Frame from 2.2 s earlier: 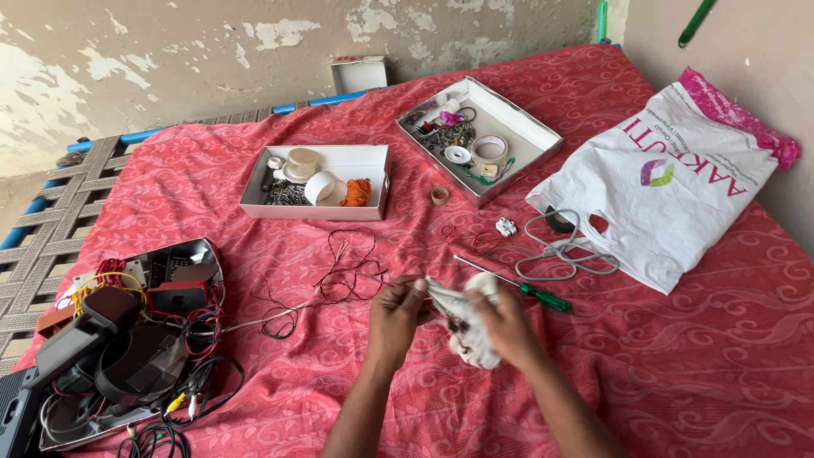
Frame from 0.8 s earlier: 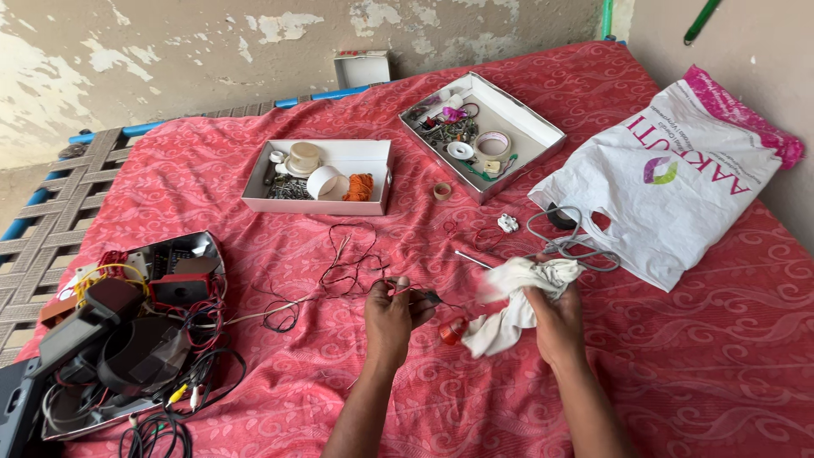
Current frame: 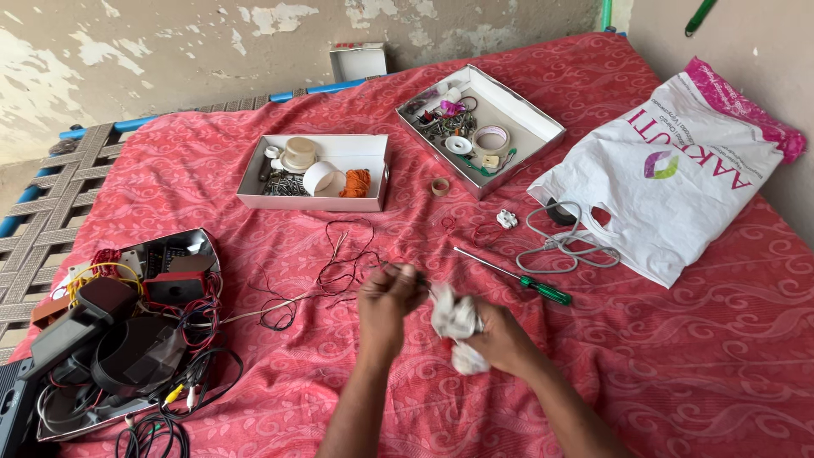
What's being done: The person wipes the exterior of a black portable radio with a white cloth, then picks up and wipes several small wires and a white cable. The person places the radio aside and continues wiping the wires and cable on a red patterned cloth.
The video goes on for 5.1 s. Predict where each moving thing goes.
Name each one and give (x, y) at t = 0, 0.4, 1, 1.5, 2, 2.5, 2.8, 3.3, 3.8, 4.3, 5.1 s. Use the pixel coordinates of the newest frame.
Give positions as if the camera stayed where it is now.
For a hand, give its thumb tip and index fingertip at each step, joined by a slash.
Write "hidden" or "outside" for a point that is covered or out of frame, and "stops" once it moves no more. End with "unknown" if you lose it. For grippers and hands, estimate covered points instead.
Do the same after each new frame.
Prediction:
white cloth rag: (457, 323) (496, 302) (460, 348) (469, 342) (487, 332) (454, 342) (469, 339) (451, 300) (473, 304) (440, 291) (422, 281)
red bulb holder with thin wire: (448, 343) (446, 350) (443, 358) (479, 383) (449, 346) (441, 348) (440, 334) (440, 313) (439, 295) (427, 291) (428, 292)
left hand: (410, 271)/(414, 277) (399, 267)/(404, 272) (402, 269)/(408, 278) (402, 274)/(417, 274) (408, 283)/(419, 287) (406, 285)/(416, 281) (446, 305)/(457, 309) (428, 295)/(433, 289) (420, 297)/(422, 298) (432, 303)/(430, 291) (425, 307)/(429, 293)
right hand: (454, 333)/(448, 309) (497, 298)/(505, 265) (448, 342)/(444, 330) (465, 321)/(457, 311) (504, 295)/(501, 285) (438, 341)/(442, 313) (450, 327)/(456, 313) (468, 309)/(465, 279) (476, 277)/(480, 262) (438, 289)/(434, 276) (424, 304)/(407, 290)

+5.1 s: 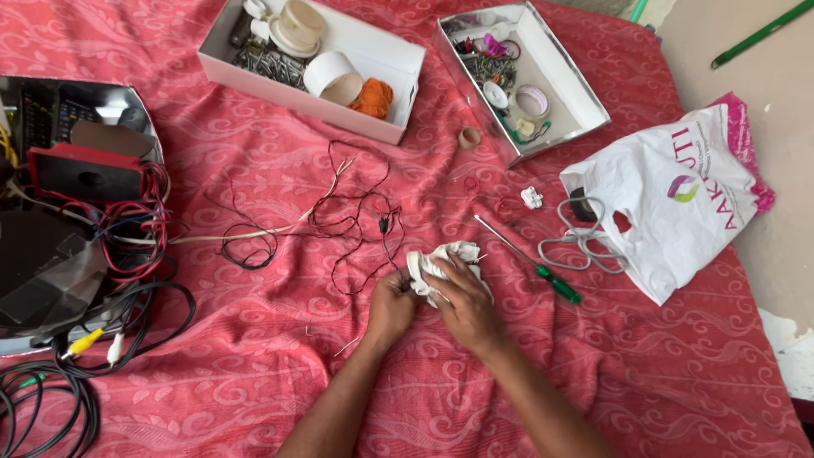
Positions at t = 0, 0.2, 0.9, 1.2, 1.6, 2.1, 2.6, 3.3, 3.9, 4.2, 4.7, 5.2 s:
white cloth rag: (443, 267) (452, 283) (453, 288) (450, 272) (441, 270) (451, 287) (431, 269) (462, 277) (470, 272) (480, 282) (473, 287) (469, 275)
red bulb holder with thin wire: (428, 274) (428, 274) (429, 279) hidden hidden hidden hidden (434, 278) (444, 286) (436, 279) (440, 280) (433, 285)
left hand: (421, 289)/(429, 275) (423, 282)/(424, 265) (428, 288)/(428, 272) (425, 282)/(427, 273) (428, 288)/(408, 249) (425, 280)/(404, 248) (425, 287)/(400, 245) (421, 277)/(407, 249) (447, 303)/(440, 278) (441, 292)/(437, 268) (437, 297)/(438, 266) (433, 297)/(435, 267)
right hand: (436, 292)/(424, 273) (461, 302)/(457, 284) (439, 248)/(444, 241) (432, 292)/(436, 266) (432, 265)/(436, 262) (457, 312)/(444, 294) (430, 282)/(432, 264) (451, 301)/(462, 272) (458, 279)/(457, 262) (513, 251)/(505, 241) (494, 281)/(497, 261) (460, 299)/(453, 282)

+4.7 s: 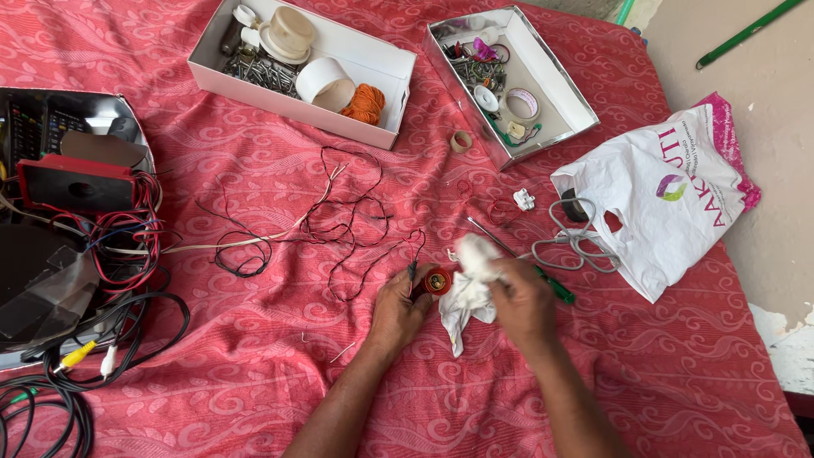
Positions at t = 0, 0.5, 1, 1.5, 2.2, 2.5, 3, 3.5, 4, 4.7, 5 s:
white cloth rag: (469, 288) (465, 275) (455, 280) (465, 273) (466, 292) (454, 280) (443, 280) (447, 292) (440, 295) (442, 296) (448, 315)
red bulb holder with thin wire: (436, 281) (429, 287) (435, 288) (438, 286) (443, 283) (442, 281) (440, 279) (438, 277) (418, 261) hidden hidden
left hand: (434, 298)/(434, 267) (429, 298)/(431, 269) (432, 298)/(435, 276) (436, 302)/(438, 283) (440, 302)/(439, 274) (435, 306)/(439, 283) (423, 287)/(416, 266) (431, 287)/(442, 281) (416, 275)/(419, 273) (428, 290)/(430, 288) (431, 297)/(432, 296)
right hand: (490, 281)/(492, 261) (456, 300)/(448, 283) (465, 280)/(468, 265) (448, 301)/(443, 283) (476, 284)/(468, 273) (444, 294)/(442, 274) (437, 286)/(446, 267) (456, 257)/(447, 259) (443, 288)/(446, 266) (434, 280)/(441, 264) (457, 269)/(446, 273)

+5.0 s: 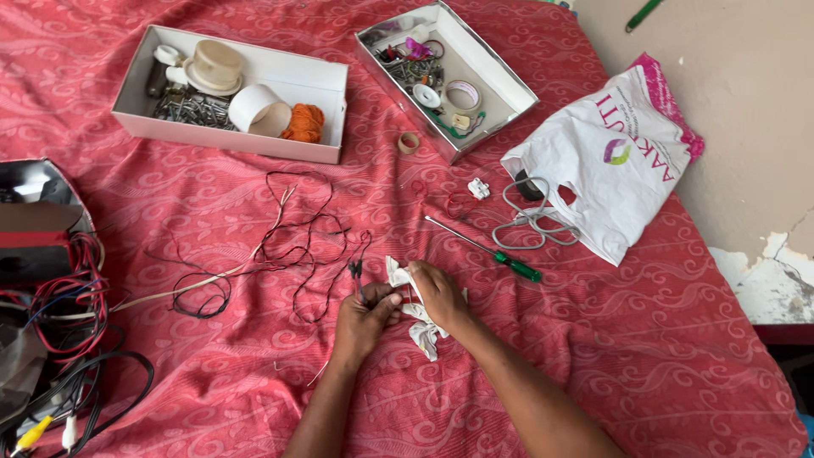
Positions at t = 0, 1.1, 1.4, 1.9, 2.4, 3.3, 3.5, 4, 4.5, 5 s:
white cloth rag: (416, 310) (450, 303) (442, 305) (428, 312) (433, 298) stops
red bulb holder with thin wire: hidden hidden (463, 320) (438, 293) (402, 254) hidden hidden hidden outside outside
grey-white cable: (534, 218) (534, 218) (534, 218) (534, 218) (534, 218) (534, 218) (516, 223) (457, 248) (387, 296) (346, 272)
left hand: (396, 297)/(398, 295) (426, 307)/(423, 301) (420, 310)/(418, 301) (423, 328)/(423, 319) (309, 277)/(302, 264) (166, 381)/(140, 378) (186, 384)/(159, 379) (429, 352)/(405, 309) (318, 322)/(337, 317) (234, 342)/(244, 336)
right hand: (414, 264)/(407, 270) (458, 309)/(465, 286) (464, 294)/(462, 281) (437, 310)/(436, 301) (467, 271)/(452, 269) (519, 269)/(527, 252) (561, 247)/(570, 228) (511, 301)/(504, 287) (522, 280)/(512, 275) (507, 276)/(501, 264)

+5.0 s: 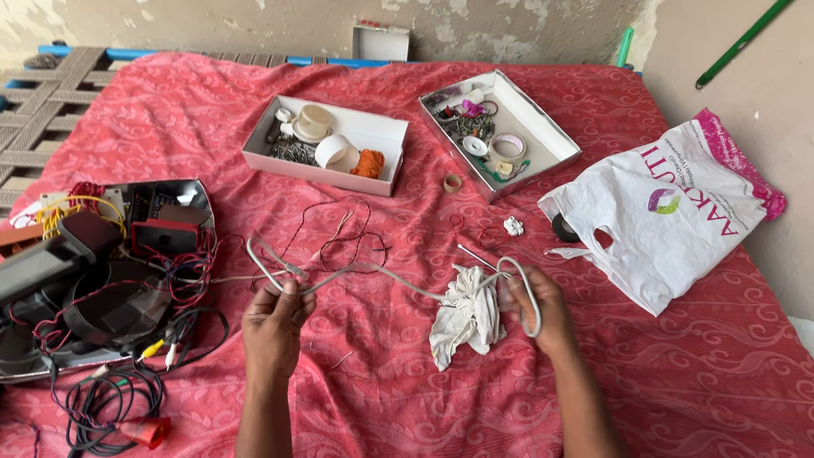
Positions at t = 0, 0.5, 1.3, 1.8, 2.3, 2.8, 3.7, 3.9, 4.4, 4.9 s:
white cloth rag: (466, 314) (466, 314) (407, 268) (438, 260) (446, 291) (504, 257) (430, 312) (456, 296) (540, 261) (425, 319)
grey-white cable: (388, 274) (354, 266) (414, 328) (448, 325) (443, 325) (454, 315) (413, 356) (427, 341) (431, 330) (376, 288)
left hand: (288, 285)/(295, 284) (283, 289)/(286, 287) (392, 310)/(397, 297) (410, 333)/(411, 330) (394, 339)/(398, 332) (392, 318)/(395, 309) (391, 307)/(391, 298) (380, 307)/(367, 290) (382, 306)/(375, 295) (398, 306)/(397, 300)
right hand: (513, 283)/(509, 273) (475, 309)/(487, 281) (413, 314)/(407, 296) (456, 267)/(453, 246) (455, 283)/(458, 266) (525, 255)/(512, 241) (450, 307)/(440, 293) (475, 284)/(479, 270) (551, 259)/(563, 244) (419, 315)/(424, 292)

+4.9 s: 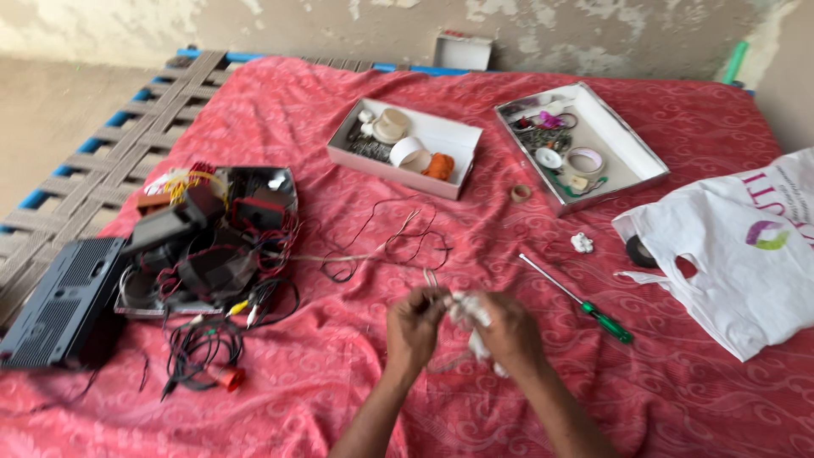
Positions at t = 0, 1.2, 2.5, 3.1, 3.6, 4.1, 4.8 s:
white cloth rag: (473, 321) (562, 284) (521, 329) (494, 361) (488, 353) (510, 344) (480, 317)
grey-white cable: (431, 280) (435, 255) (447, 258) (440, 261) (403, 242) (427, 249) (431, 243)
left hand: (449, 302)/(449, 296) (357, 249)/(368, 253) (374, 214)/(393, 220) (498, 309)/(501, 315) (449, 267)/(455, 272) (475, 294)/(484, 300) (458, 290)/(467, 296)
right hand: (469, 314)/(476, 292) (548, 283)/(554, 265) (531, 322)/(537, 314) (490, 338)/(510, 337) (483, 338)/(488, 337) (519, 318)/(515, 315) (488, 322)/(497, 290)

